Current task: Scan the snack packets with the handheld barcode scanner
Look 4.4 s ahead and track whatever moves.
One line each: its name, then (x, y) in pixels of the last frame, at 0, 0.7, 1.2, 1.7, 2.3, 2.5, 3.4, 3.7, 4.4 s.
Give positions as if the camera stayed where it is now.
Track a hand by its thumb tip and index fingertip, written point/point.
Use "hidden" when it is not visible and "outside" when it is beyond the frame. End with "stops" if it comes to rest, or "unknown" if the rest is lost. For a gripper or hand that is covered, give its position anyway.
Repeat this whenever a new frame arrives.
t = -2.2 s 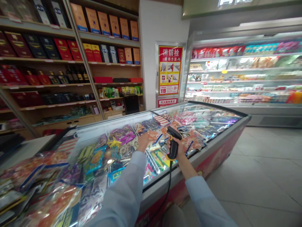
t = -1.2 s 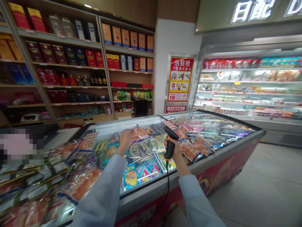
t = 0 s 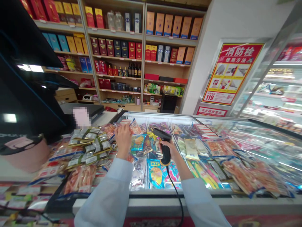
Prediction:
black and yellow barcode scanner: (164, 144) (167, 145) (168, 145) (194, 144) (290, 187) (280, 189) (261, 173) (206, 148) (165, 145)
blue-edged orange snack packet: (131, 129) (121, 129) (121, 130) (123, 132) (125, 135) stops
blue-edged orange snack packet: (241, 174) (241, 174) (241, 174) (241, 174) (241, 174) (246, 174) (224, 147) (155, 129) (132, 131)
left hand: (129, 132)/(128, 124) (122, 131)/(117, 120) (126, 133)/(124, 125) (138, 126)/(137, 117) (226, 161)/(226, 150) (230, 168)/(232, 159) (207, 141)/(211, 134) (149, 127)/(152, 121) (128, 131)/(132, 124)
right hand: (161, 142)/(160, 143) (166, 141)/(164, 143) (167, 140)/(165, 143) (195, 139)/(191, 140) (291, 181)/(281, 178) (281, 183)/(273, 184) (260, 168)/(253, 166) (205, 144)/(201, 143) (161, 142)/(161, 144)

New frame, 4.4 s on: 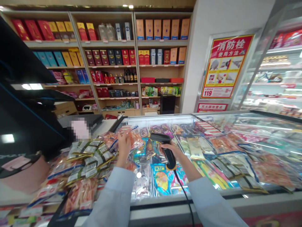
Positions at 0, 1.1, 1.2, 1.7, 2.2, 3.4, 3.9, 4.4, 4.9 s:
black and yellow barcode scanner: (166, 148) (169, 146) (168, 146) (200, 142) (262, 163) (259, 170) (203, 143) (183, 148) (182, 149)
blue-edged orange snack packet: (131, 137) (130, 142) stops
olive-green and gold snack packet: (231, 166) (231, 166) (231, 166) (231, 166) (231, 166) (218, 164) (168, 135) (157, 135) (157, 136)
left hand: (127, 138)/(130, 130) (128, 138)/(126, 133) (129, 138)/(126, 133) (138, 138)/(133, 133) (211, 160)/(207, 148) (221, 175)/(211, 151) (167, 141)/(164, 127) (154, 140)/(156, 128) (153, 140)/(155, 128)
right hand: (161, 146)/(161, 148) (167, 142)/(165, 145) (168, 142)/(166, 145) (198, 137)/(196, 140) (261, 158)/(256, 159) (256, 163)/(253, 163) (200, 138)/(198, 140) (178, 145)/(178, 148) (178, 147)/(178, 150)

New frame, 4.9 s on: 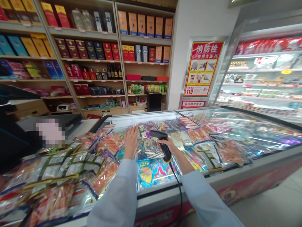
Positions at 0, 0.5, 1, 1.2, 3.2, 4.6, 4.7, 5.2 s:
black and yellow barcode scanner: (163, 143) (167, 139) (167, 140) (166, 140) (239, 161) (163, 141) (165, 140) (166, 140)
olive-green and gold snack packet: (140, 132) (133, 128) (105, 132) (106, 132) hidden (108, 131) stops
olive-green and gold snack packet: (208, 154) (208, 154) (208, 154) (208, 154) (212, 155) (140, 130) stops
left hand: (136, 137)/(139, 126) (133, 135)/(130, 124) (110, 134)/(99, 128) (112, 134)/(105, 129) (210, 169)/(203, 146) (138, 137)/(136, 126) stops
right hand: (159, 141)/(159, 144) (166, 136)/(163, 138) (166, 137)/(164, 138) (165, 137)/(163, 139) (237, 155)/(230, 157) (159, 141)/(160, 143) (160, 140)/(161, 141) (161, 140)/(163, 142)

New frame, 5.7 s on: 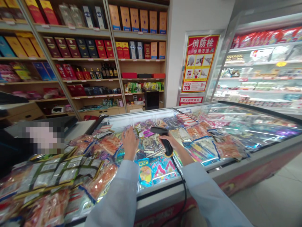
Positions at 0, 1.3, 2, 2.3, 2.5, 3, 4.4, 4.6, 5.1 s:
black and yellow barcode scanner: (164, 139) (129, 146) (129, 147) (129, 146) (129, 147) (129, 146) (129, 147) (129, 146) (179, 130)
olive-green and gold snack packet: (135, 132) (79, 150) (81, 154) (79, 156) (79, 156) (81, 153) (82, 156) (83, 154) hidden
left hand: (135, 138)/(134, 127) (91, 145)/(83, 143) (92, 147)/(84, 144) (93, 147)/(84, 144) (92, 147)/(84, 144) (91, 147)/(86, 145) (92, 147)/(87, 145) (92, 146)/(87, 146) (141, 128)/(137, 121)
right hand: (160, 137)/(161, 140) (128, 142)/(126, 145) (127, 142)/(126, 147) (128, 143)/(125, 146) (128, 143)/(126, 147) (127, 143)/(125, 146) (127, 143)/(125, 146) (128, 142)/(126, 145) (178, 127)/(176, 128)

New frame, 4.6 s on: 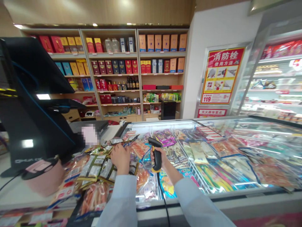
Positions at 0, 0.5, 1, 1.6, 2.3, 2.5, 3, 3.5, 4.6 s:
black and yellow barcode scanner: (156, 152) (210, 143) (273, 173) (264, 173) (262, 172) (262, 172) (262, 171) (212, 148) (171, 155)
blue-edged orange snack packet: (226, 148) (226, 148) (226, 148) (226, 148) (230, 147) (228, 145) (191, 144) (151, 135) (140, 143)
left hand: (126, 147)/(121, 146) (171, 137)/(166, 130) (229, 162)/(221, 144) (228, 166)/(218, 143) (229, 161)/(221, 149) (220, 153)/(218, 149) (189, 145)/(190, 143) (148, 137)/(148, 141) (135, 143)/(137, 137)
right hand: (155, 148)/(153, 151) (210, 140)/(206, 141) (275, 168)/(267, 167) (262, 167)/(256, 166) (262, 167)/(256, 168) (263, 167)/(256, 167) (261, 167)/(257, 168) (210, 144)/(207, 145) (168, 155)/(167, 155)

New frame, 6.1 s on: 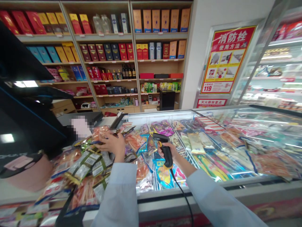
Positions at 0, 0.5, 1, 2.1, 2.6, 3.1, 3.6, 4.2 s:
black and yellow barcode scanner: (165, 148) (166, 144) (230, 150) outside (284, 163) (197, 137) (177, 143) (178, 144)
blue-edged orange snack packet: hidden hidden outside (268, 157) (210, 133) (169, 131) (156, 129) (155, 130)
left hand: (118, 133)/(106, 132) (123, 128)/(114, 124) (179, 136)/(173, 129) (249, 168)/(240, 151) (200, 144)/(195, 135) (161, 136)/(154, 132) (151, 136)/(145, 128) (151, 136)/(145, 128)
right hand: (164, 144)/(160, 146) (166, 140)/(163, 142) (230, 146)/(225, 147) outside (284, 157)/(276, 156) (195, 133)/(193, 134) (175, 140)/(171, 141) (176, 141)/(173, 143)

